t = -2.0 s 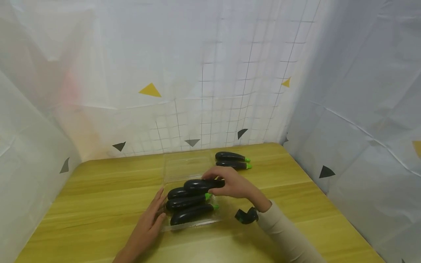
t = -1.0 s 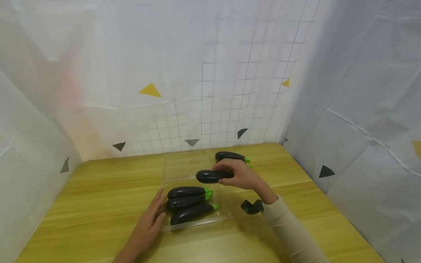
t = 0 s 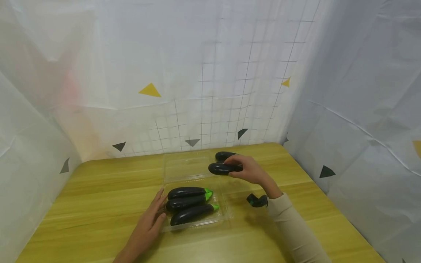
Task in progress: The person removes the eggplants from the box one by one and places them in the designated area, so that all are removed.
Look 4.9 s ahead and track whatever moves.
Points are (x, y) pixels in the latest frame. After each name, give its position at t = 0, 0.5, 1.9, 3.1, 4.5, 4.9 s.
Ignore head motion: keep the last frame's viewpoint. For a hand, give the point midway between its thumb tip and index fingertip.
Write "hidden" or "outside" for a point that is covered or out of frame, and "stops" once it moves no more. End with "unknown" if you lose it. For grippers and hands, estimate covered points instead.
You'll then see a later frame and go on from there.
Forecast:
dark purple eggplant: (227, 169) (231, 168) (235, 172) stops
right hand: (230, 170) (235, 168) (240, 172) (234, 167) (211, 177) (204, 177)

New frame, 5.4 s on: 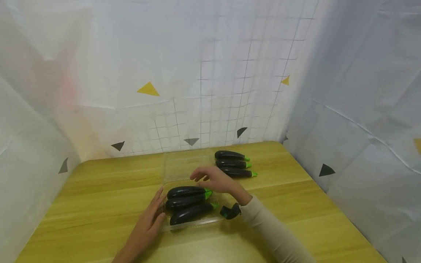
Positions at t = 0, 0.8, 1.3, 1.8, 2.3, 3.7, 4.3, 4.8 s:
dark purple eggplant: (187, 191) (186, 194) (187, 194) (188, 191) (190, 188) (201, 181) (211, 177) (219, 175)
right hand: (197, 181) (195, 194) (197, 193) (198, 188) (201, 185) (213, 179) (223, 177) (230, 175)

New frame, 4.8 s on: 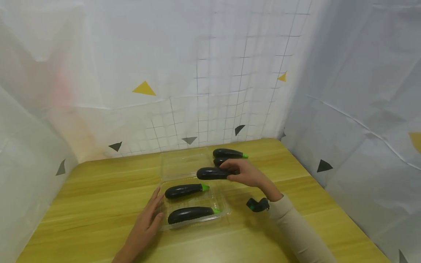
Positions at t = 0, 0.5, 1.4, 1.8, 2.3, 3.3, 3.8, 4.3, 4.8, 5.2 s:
dark purple eggplant: (216, 173) (221, 171) (231, 170) (233, 170) (235, 174) (238, 176) (237, 176) stops
right hand: (228, 173) (233, 170) (243, 169) (246, 168) (248, 172) (249, 174) (248, 174) (247, 174) stops

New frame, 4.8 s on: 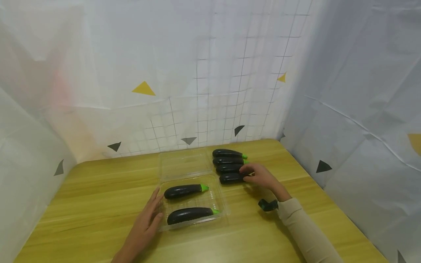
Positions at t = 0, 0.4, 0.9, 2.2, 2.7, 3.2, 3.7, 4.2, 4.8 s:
right hand: (246, 175) (245, 173) (239, 171) (218, 173) (215, 174) (209, 176) (202, 176) (195, 182) (193, 187)

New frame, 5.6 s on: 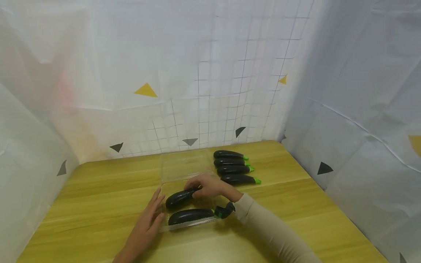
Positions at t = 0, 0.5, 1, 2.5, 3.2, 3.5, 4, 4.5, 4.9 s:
dark purple eggplant: (184, 197) (184, 193) (186, 191) (194, 189) (200, 188) (204, 187) (207, 186) (211, 185) (216, 183)
right hand: (193, 193) (193, 190) (195, 187) (204, 186) (210, 185) (213, 185) (217, 184) (221, 183) (225, 182)

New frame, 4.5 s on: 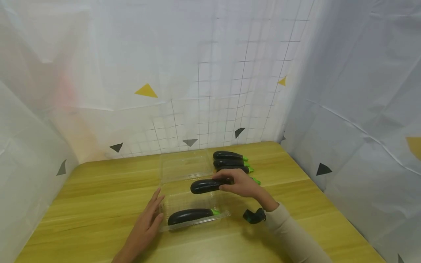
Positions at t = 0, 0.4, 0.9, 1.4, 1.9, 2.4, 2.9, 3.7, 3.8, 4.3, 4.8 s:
dark purple eggplant: (210, 185) (216, 183) (222, 183) (229, 181) (238, 180) (239, 182) (241, 186) stops
right hand: (220, 183) (225, 183) (231, 182) (239, 181) (247, 179) (249, 181) (248, 184) stops

